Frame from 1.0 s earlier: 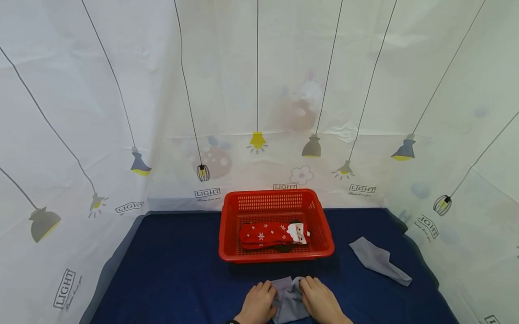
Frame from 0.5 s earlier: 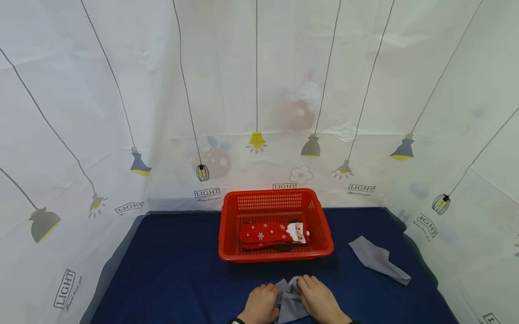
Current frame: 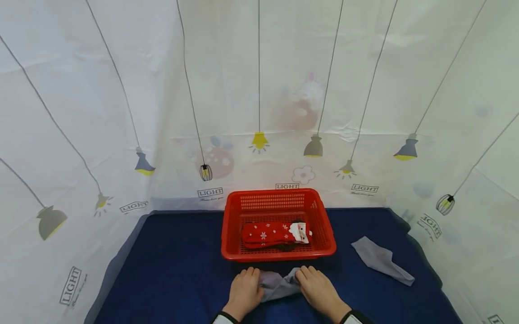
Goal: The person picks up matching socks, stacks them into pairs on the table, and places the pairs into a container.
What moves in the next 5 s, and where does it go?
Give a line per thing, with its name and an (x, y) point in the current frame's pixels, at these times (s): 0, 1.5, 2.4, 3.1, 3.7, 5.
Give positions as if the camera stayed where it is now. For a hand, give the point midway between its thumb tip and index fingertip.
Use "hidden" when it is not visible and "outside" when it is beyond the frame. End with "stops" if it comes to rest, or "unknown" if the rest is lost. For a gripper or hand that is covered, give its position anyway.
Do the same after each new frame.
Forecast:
gray sock: (280, 285) (280, 302) (273, 310) (270, 311) (264, 308) (235, 288)
left hand: (260, 279) (250, 292) (243, 297) (244, 299) (243, 300) (231, 289)
right hand: (299, 277) (293, 283) (261, 279) (255, 283) (256, 287) (233, 265)

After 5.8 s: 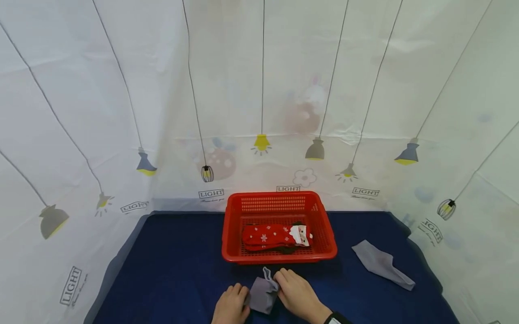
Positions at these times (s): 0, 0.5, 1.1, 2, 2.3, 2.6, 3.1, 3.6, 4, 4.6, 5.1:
gray sock: (263, 295) (274, 296) (285, 298) (284, 300) (282, 299) (282, 300) (277, 294) (271, 292) (280, 305) stops
left hand: (249, 296) (255, 299) (255, 297) (257, 296) (257, 295) (255, 297) (249, 286) (242, 281) (252, 300) (253, 302) (246, 297)
right hand: (276, 280) (291, 286) (313, 286) (302, 295) (303, 296) (305, 296) (301, 282) (295, 281) (303, 290) (306, 296) (307, 293)

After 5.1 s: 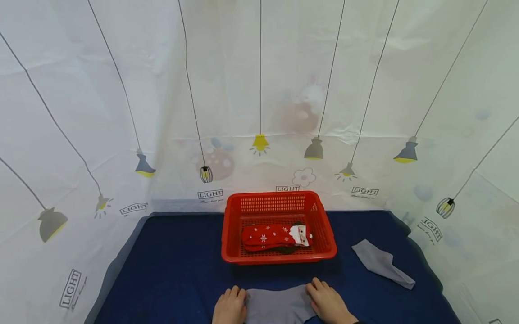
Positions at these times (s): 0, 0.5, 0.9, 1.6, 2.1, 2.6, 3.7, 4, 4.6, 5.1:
gray sock: (280, 305) (278, 305) (278, 305) (267, 304) stops
gray sock: (382, 263) (382, 263) (382, 263) (382, 263) (382, 263) (382, 263) (377, 263) (376, 264) (361, 270) (342, 279)
right hand: (307, 293) (307, 290) (307, 291) (322, 277) (344, 260) (360, 257) (375, 267) (375, 269) (364, 273) (347, 284)

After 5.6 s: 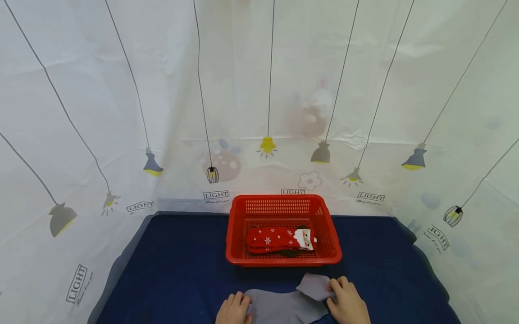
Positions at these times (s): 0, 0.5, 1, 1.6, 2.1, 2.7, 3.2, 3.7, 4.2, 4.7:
gray sock: (320, 288) (294, 296) (291, 299) (291, 301) (300, 299) (301, 298) (299, 298) (298, 299) (282, 300) (263, 293)
right hand: (326, 290) (301, 294) (299, 298) (294, 296) (280, 296) (279, 298) (281, 292) (282, 288) (276, 283) (263, 275)

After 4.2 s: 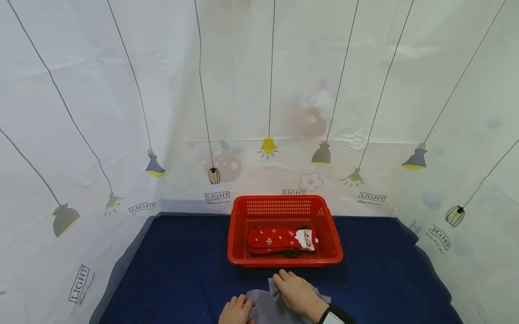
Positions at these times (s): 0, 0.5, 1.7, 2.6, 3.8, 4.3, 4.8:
gray sock: (284, 300) (264, 292) (267, 292) (280, 304) (277, 300) stops
left hand: (254, 307) (253, 307) (247, 304) (255, 305) (250, 300) (249, 296) (247, 293)
right hand: (278, 283) (264, 275) (268, 266) (298, 278) (293, 278) stops

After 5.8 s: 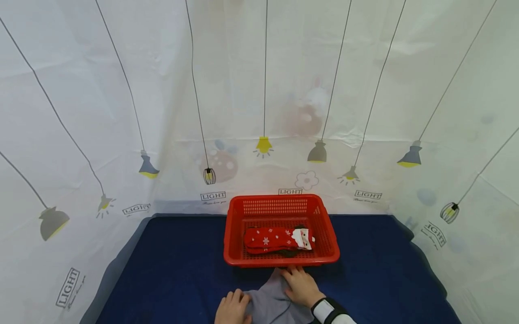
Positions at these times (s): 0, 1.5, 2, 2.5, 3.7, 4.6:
gray sock: (272, 298) (272, 298) (278, 302) (279, 305) stops
right hand: (282, 275) (290, 277) (301, 284) (304, 287) (307, 290) (310, 291)

